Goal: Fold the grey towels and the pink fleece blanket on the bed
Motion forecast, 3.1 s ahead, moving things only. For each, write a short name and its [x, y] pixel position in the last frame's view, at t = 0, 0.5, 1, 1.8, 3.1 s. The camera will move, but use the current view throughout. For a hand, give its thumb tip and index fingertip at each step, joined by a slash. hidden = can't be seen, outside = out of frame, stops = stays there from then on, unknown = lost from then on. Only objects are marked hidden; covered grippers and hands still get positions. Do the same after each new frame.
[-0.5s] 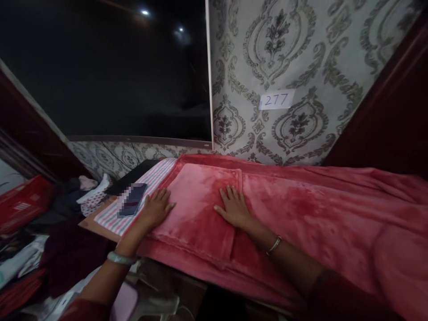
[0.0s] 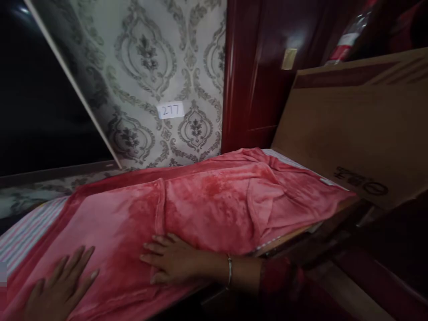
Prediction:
pink fleece blanket: [194, 214] [200, 203] [197, 207] [203, 203] [207, 203]
right hand: [149, 286]/[136, 258] [249, 203]/[242, 194] [273, 186]/[269, 178] [308, 188]/[301, 189] [309, 181]/[317, 187]

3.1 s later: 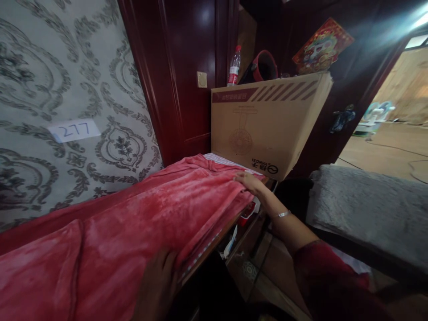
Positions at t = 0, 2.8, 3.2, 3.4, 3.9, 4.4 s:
pink fleece blanket: [137, 236] [151, 227] [147, 228] [153, 226] [150, 229] [152, 226]
left hand: [171, 266]/[178, 254] [140, 194]/[140, 198] [142, 193]/[139, 196] [160, 197]/[157, 193] [213, 231]/[214, 222] [206, 235]/[206, 238]

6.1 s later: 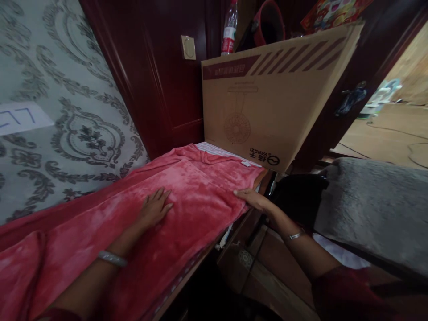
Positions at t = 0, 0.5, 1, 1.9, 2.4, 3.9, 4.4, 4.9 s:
pink fleece blanket: [134, 234] [138, 230] [141, 219] [155, 213] [152, 216] [150, 222] [120, 242] [105, 260]
left hand: [170, 203]/[169, 191] [148, 182]/[145, 186] [154, 175]/[155, 179] [176, 157]/[178, 158] [181, 161]/[180, 163] unknown
right hand: [231, 191]/[234, 202] [232, 191]/[232, 204] [234, 190]/[237, 205] [232, 189]/[240, 201] [232, 193]/[240, 204] [236, 194]/[235, 190] [235, 194]/[235, 192] [232, 189]/[235, 188]

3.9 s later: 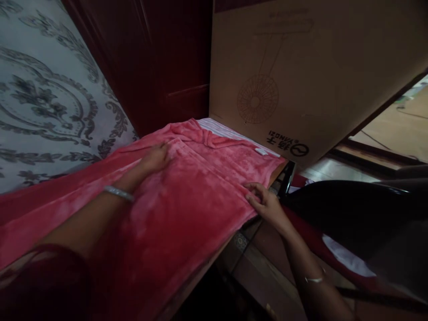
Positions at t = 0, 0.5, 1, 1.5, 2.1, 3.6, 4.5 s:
pink fleece blanket: [127, 227] [84, 254] [54, 289] [50, 291] [67, 280] [66, 279] [76, 264]
right hand: [246, 194]/[243, 187] [244, 194]/[243, 189] [242, 188]/[245, 185] [243, 176]/[245, 176] [242, 193]/[242, 192] [225, 183]/[228, 185] [224, 184]/[228, 182]

